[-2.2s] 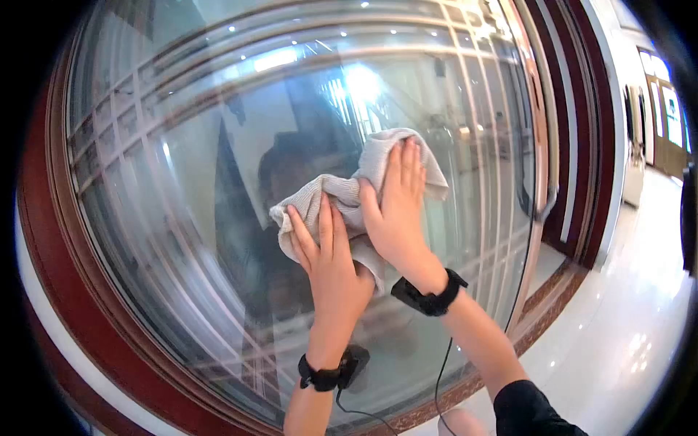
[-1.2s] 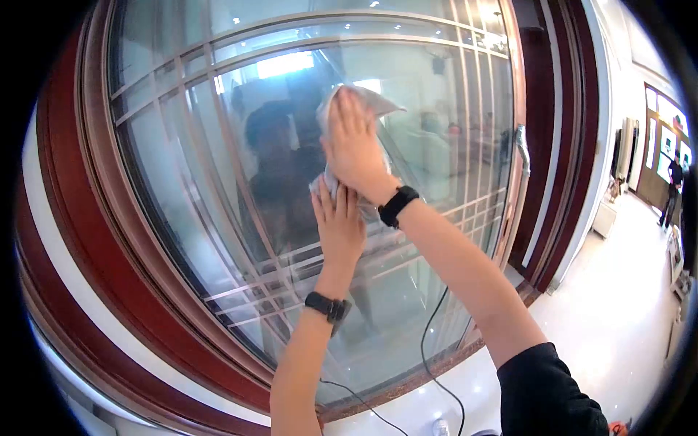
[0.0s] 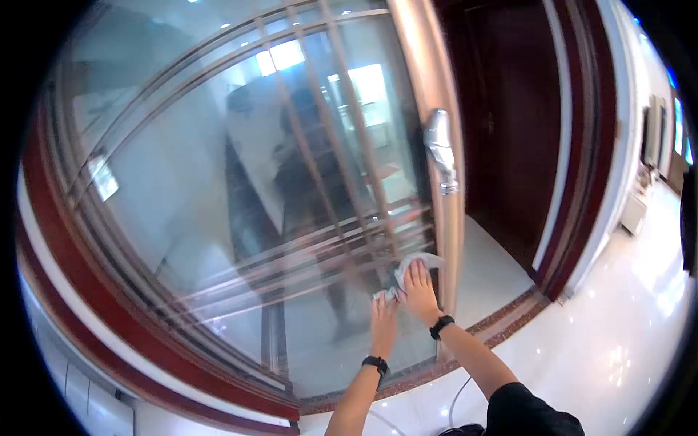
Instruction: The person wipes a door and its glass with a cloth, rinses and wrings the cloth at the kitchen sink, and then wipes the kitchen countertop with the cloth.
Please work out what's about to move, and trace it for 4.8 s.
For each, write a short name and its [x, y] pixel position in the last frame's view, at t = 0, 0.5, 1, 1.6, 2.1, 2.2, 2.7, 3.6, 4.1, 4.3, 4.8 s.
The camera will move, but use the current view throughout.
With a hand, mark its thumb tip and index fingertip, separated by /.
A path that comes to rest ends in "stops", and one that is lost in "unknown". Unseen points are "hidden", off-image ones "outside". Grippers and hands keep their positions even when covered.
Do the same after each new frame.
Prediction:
grey cleaning cloth: [406, 275] [355, 309] [239, 340] [171, 374] [141, 390] [138, 388] [113, 374] [113, 387] [121, 392] [133, 398] [143, 405]
left hand: [393, 315]/[397, 300] [347, 344]/[345, 330] [269, 366]/[254, 355] [210, 402]/[196, 398] [129, 404]/[126, 400] [122, 395]/[120, 393] [101, 371]/[104, 379] [119, 399]/[114, 389] [126, 408]/[112, 390] [137, 411]/[127, 396] [142, 407]/[134, 394]
right hand: [400, 290]/[407, 267] [352, 326]/[356, 303] [245, 353]/[229, 338] [166, 382]/[148, 367] [145, 401]/[141, 373] [145, 402]/[136, 375] [114, 380]/[106, 359] [112, 383]/[106, 378] [126, 393]/[122, 387] [137, 399]/[136, 395] [145, 403]/[148, 401]

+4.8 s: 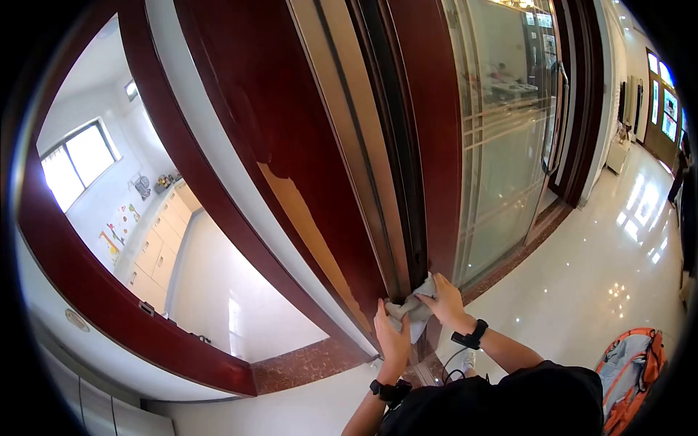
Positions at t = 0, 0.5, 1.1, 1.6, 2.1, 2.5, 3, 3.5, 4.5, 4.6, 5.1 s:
grey cleaning cloth: [412, 306] [411, 237] [406, 222] [418, 292] [342, 327] [253, 326] [174, 361] [133, 330] [142, 285] [145, 272] [215, 216]
left hand: [405, 315]/[382, 300] [387, 240]/[357, 225] [377, 231]/[357, 216] [401, 306]/[392, 294] [331, 333]/[309, 328] [244, 344]/[224, 337] [172, 373]/[169, 375] [130, 327]/[131, 326] [141, 288]/[142, 288] [144, 277]/[145, 277] [212, 222]/[216, 219]
right hand: [419, 296]/[433, 282] [423, 207]/[434, 188] [420, 198]/[431, 185] [429, 282]/[434, 271] [366, 346]/[359, 322] [271, 322]/[270, 305] [181, 354]/[176, 341] [143, 327]/[138, 321] [144, 282]/[141, 280] [148, 269]/[145, 266] [216, 212]/[218, 206]

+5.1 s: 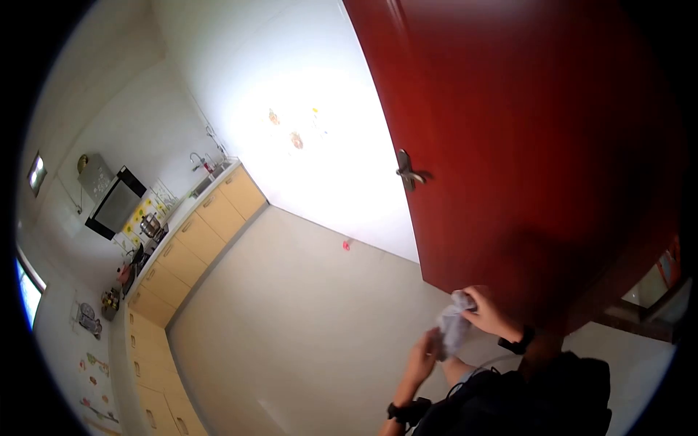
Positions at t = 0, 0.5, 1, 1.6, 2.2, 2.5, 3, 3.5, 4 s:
grey cleaning cloth: [453, 323] [413, 184] [410, 178] [418, 175] [417, 185] [410, 181] [413, 181] [405, 179] [413, 170]
left hand: [439, 343]/[438, 329] [418, 222]/[411, 207] [416, 203]/[415, 183] [412, 188]/[421, 172] [420, 188]/[420, 186] [411, 178]/[417, 172] [387, 174]/[391, 176] [384, 170]/[384, 181] [385, 161]/[391, 169]
right hand: [463, 311]/[464, 293] [424, 186]/[427, 172] [407, 174]/[417, 175] [423, 178]/[428, 178] [419, 192]/[425, 179] [418, 185]/[421, 169] [436, 192]/[440, 179] [418, 185]/[425, 184] [431, 193]/[439, 175]

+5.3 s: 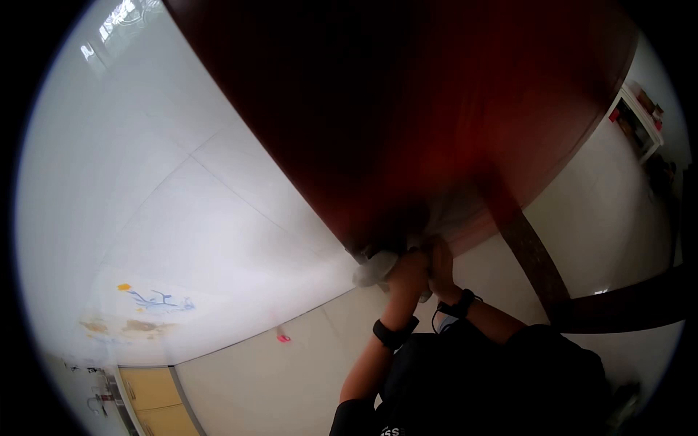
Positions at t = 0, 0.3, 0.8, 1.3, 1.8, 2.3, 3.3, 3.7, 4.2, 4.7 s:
grey cleaning cloth: [384, 268] [406, 249] [459, 236] [549, 159] [567, 144] [468, 180] [428, 208] [522, 153] [562, 153] [547, 156]
left hand: [420, 269]/[417, 271] [419, 270]/[413, 270] [463, 237]/[458, 219] [528, 177]/[532, 171] [560, 165]/[559, 147] [449, 220]/[432, 200] [453, 242]/[427, 225] [523, 196]/[531, 180] [555, 189]/[555, 156] [533, 184]/[541, 170]
right hand: [424, 253]/[423, 245] [424, 265]/[419, 255] [480, 218]/[476, 210] [570, 145]/[565, 127] [578, 142]/[580, 122] [442, 193]/[456, 154] [442, 237]/[400, 221] [532, 164]/[522, 145] [577, 147]/[572, 127] [562, 168]/[572, 132]

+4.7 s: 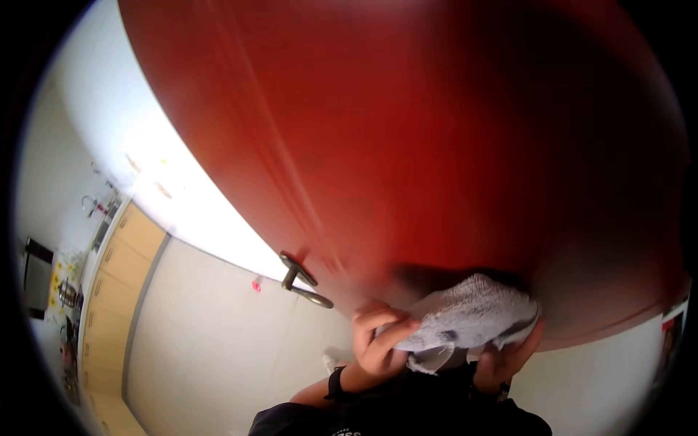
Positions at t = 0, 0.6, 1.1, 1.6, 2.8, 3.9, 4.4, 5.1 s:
grey cleaning cloth: [467, 319] [462, 307] [426, 299] [330, 275] [155, 283] [101, 289] [96, 279] [92, 274]
left hand: [413, 328]/[417, 321] [444, 338]/[451, 324] [415, 327]/[420, 310] [329, 305]/[329, 284] [170, 290]/[162, 281] [99, 288]/[101, 289] [94, 290]/[96, 292] [87, 282]/[87, 281]
right hand: [490, 348]/[543, 321] [428, 336]/[442, 322] [379, 323]/[388, 307] [293, 293]/[292, 267] [160, 269]/[153, 266] [102, 288]/[102, 288] [96, 267]/[96, 265] [97, 260]/[97, 260]

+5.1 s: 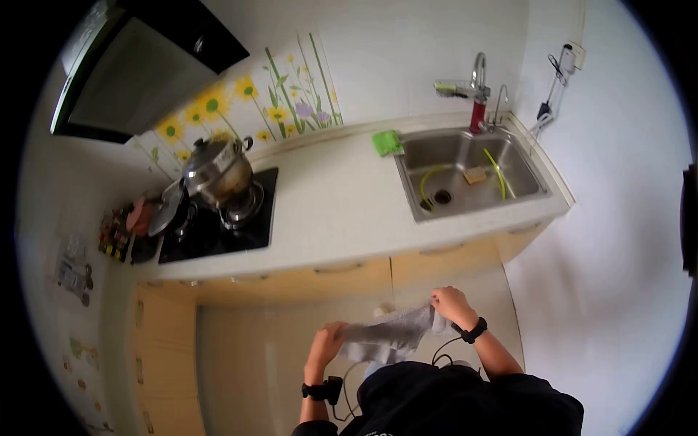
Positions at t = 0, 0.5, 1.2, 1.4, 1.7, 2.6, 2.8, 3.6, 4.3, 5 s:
grey cleaning cloth: [388, 334] [355, 237] [392, 208] [398, 193] [435, 159] [467, 141] [468, 144] [475, 147] [470, 143] [468, 155]
left hand: [344, 334]/[345, 325] [354, 248]/[341, 228] [393, 222]/[382, 205] [395, 198]/[393, 190] [422, 151]/[423, 156] [449, 129]/[452, 130] [451, 131]/[455, 132] [456, 137]/[460, 138] [468, 148]/[475, 157] [462, 153]/[460, 153]
right hand: [434, 302]/[433, 298] [373, 242]/[376, 220] [423, 170]/[428, 166] [491, 138]/[497, 136] [483, 118]/[487, 116] [479, 125]/[479, 124] [478, 127]/[478, 125] [491, 140]/[485, 149] [474, 141]/[470, 142] [478, 146]/[471, 153]

